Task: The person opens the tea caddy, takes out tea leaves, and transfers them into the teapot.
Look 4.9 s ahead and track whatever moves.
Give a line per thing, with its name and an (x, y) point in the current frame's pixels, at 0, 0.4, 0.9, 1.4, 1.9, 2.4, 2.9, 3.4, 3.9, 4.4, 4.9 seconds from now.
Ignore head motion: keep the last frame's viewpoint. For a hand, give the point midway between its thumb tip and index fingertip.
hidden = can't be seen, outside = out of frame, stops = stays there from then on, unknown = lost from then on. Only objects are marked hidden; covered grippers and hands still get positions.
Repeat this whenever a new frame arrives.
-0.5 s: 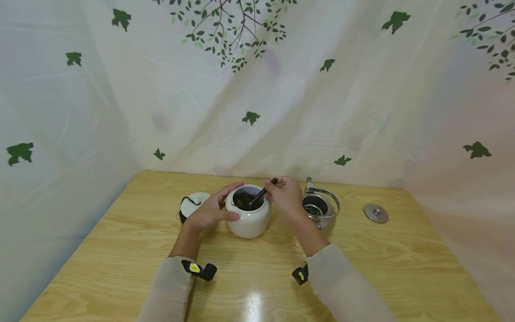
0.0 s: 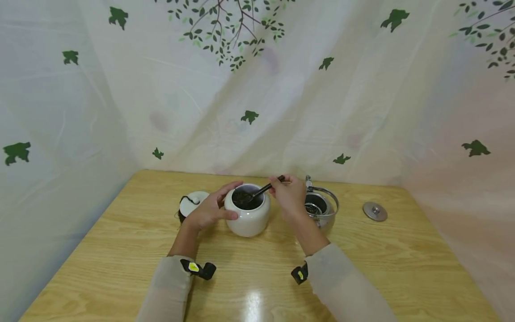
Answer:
black tea scoop: (264, 189) (266, 187) (269, 187) (271, 184) (280, 174) (301, 171) (330, 174) (341, 190) (337, 195) (330, 193) (331, 191)
scoopful of dark tea leaves: hidden (248, 195) (251, 194) (251, 190) (259, 179) (280, 174) (307, 177) (319, 193) (317, 205) hidden hidden
right hand: (273, 178) (277, 177) (281, 176) (285, 173) (295, 163) (317, 160) (349, 165) (357, 181) (348, 182) (337, 182) (338, 181)

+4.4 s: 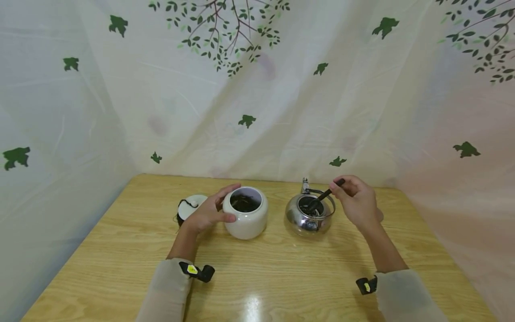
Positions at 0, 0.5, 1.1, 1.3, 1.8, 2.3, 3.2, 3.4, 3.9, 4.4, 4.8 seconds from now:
black tea scoop: (326, 194) (327, 193) (340, 185) (347, 184) (361, 187) (359, 194) (355, 205) (354, 203) (348, 212) (345, 216) (346, 218)
right hand: (333, 183) (334, 182) (351, 173) (359, 171) (372, 168) (368, 178) (368, 191) (368, 196) (358, 220) (356, 232) (353, 234)

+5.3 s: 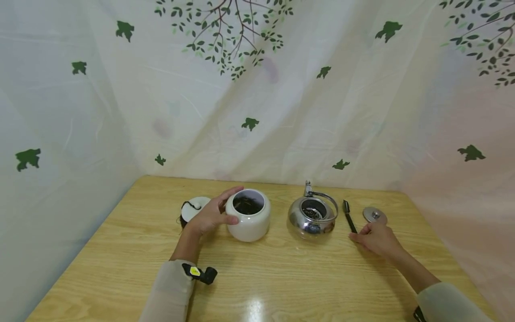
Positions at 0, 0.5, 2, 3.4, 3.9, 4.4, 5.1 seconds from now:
black tea scoop: (350, 221) (353, 222) (364, 233) stops
right hand: (355, 238) (355, 239) (370, 221) (369, 207) (369, 211) (373, 215) (370, 207)

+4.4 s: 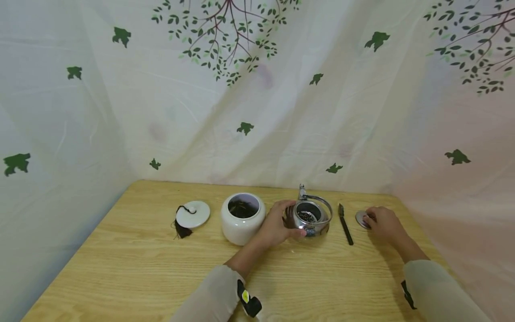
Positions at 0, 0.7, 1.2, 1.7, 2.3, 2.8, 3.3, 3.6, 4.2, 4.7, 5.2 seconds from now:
round steel teapot lid: (365, 219) (364, 212) (355, 199) (335, 199) (316, 209) (308, 211) stops
left hand: (302, 216) (302, 217) (301, 217) (302, 217) (302, 216) (302, 216) (302, 216) (301, 216) (301, 216) (303, 209) (298, 192)
right hand: (366, 217) (362, 209) (354, 196) (335, 197) (314, 206) (306, 209) (307, 208) (306, 210) (306, 210) (306, 209) (308, 202)

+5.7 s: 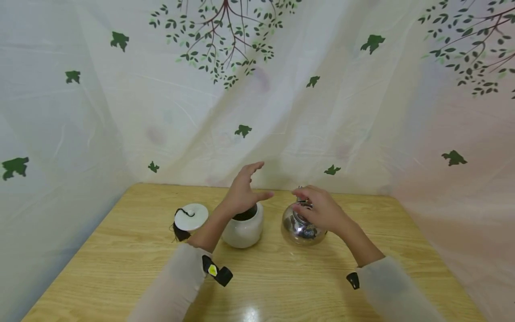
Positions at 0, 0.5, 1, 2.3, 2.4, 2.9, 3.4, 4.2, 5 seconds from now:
white ceramic caddy lid with black tassel: (191, 216) (191, 216) (191, 216) (196, 210) (196, 208) (203, 198) (216, 195) (236, 201) (245, 207)
left hand: (270, 178) (236, 177) (206, 189) (196, 208) (196, 205) (203, 194) (215, 191) (236, 197) (244, 202)
right hand: (292, 200) (267, 207) (259, 211) stops

